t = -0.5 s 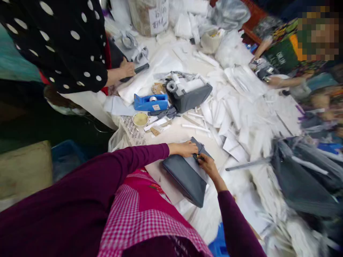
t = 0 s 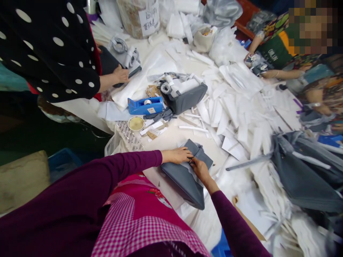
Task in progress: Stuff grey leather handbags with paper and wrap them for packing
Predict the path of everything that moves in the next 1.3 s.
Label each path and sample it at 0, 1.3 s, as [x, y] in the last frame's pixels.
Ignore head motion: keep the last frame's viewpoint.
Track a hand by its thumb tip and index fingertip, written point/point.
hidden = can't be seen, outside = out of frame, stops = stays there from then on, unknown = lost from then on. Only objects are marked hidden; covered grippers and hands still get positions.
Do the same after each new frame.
right hand: [193, 165]/[190, 162] [195, 160]/[196, 156]

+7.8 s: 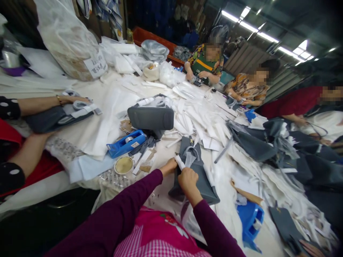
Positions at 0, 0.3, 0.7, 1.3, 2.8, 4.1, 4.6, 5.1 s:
grey leather handbag with gold zipper and long straps: [194, 178] [194, 176] [199, 178] [197, 178] [200, 179] [196, 171] [196, 172] [201, 171]
left hand: [184, 160]/[184, 161] [170, 169]/[170, 168] [186, 207]/[184, 206] [194, 209]/[191, 204] [168, 153]/[166, 152] unknown
right hand: [185, 174]/[185, 173] [197, 174]/[194, 173] [196, 213]/[194, 205] [191, 216]/[188, 211] [216, 201]/[204, 199] [205, 187]/[200, 179] [217, 180]/[214, 177] [224, 170]/[218, 170]

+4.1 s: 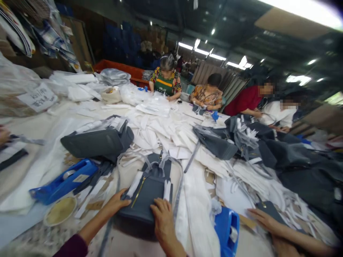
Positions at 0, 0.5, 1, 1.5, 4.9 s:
grey leather handbag with gold zipper and long straps: [148, 194] [151, 195] [153, 193] [148, 184] [147, 194]
right hand: [159, 212]/[151, 203] [175, 198]/[175, 194] [179, 184]/[176, 185] [177, 181]/[176, 183] [222, 247]/[225, 256]

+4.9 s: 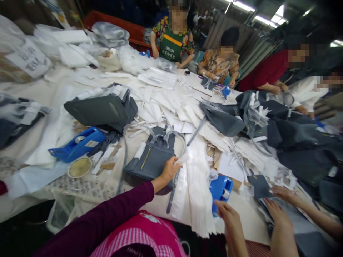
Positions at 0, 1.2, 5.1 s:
left hand: [182, 164]/[181, 162] [179, 163]/[181, 158] [174, 168]/[171, 163]
right hand: [215, 201]/[216, 207] [181, 162]/[182, 160] unknown

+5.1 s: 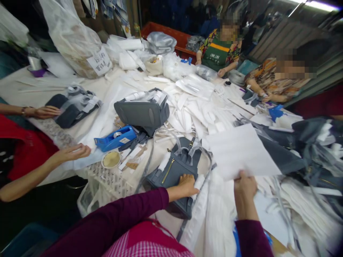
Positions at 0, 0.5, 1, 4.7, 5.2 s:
white wrapping paper sheet: hidden [193, 169] [188, 169] [176, 173] [176, 173]
left hand: [198, 192]/[194, 183] [172, 173]/[173, 162] [158, 173]/[159, 156] unknown

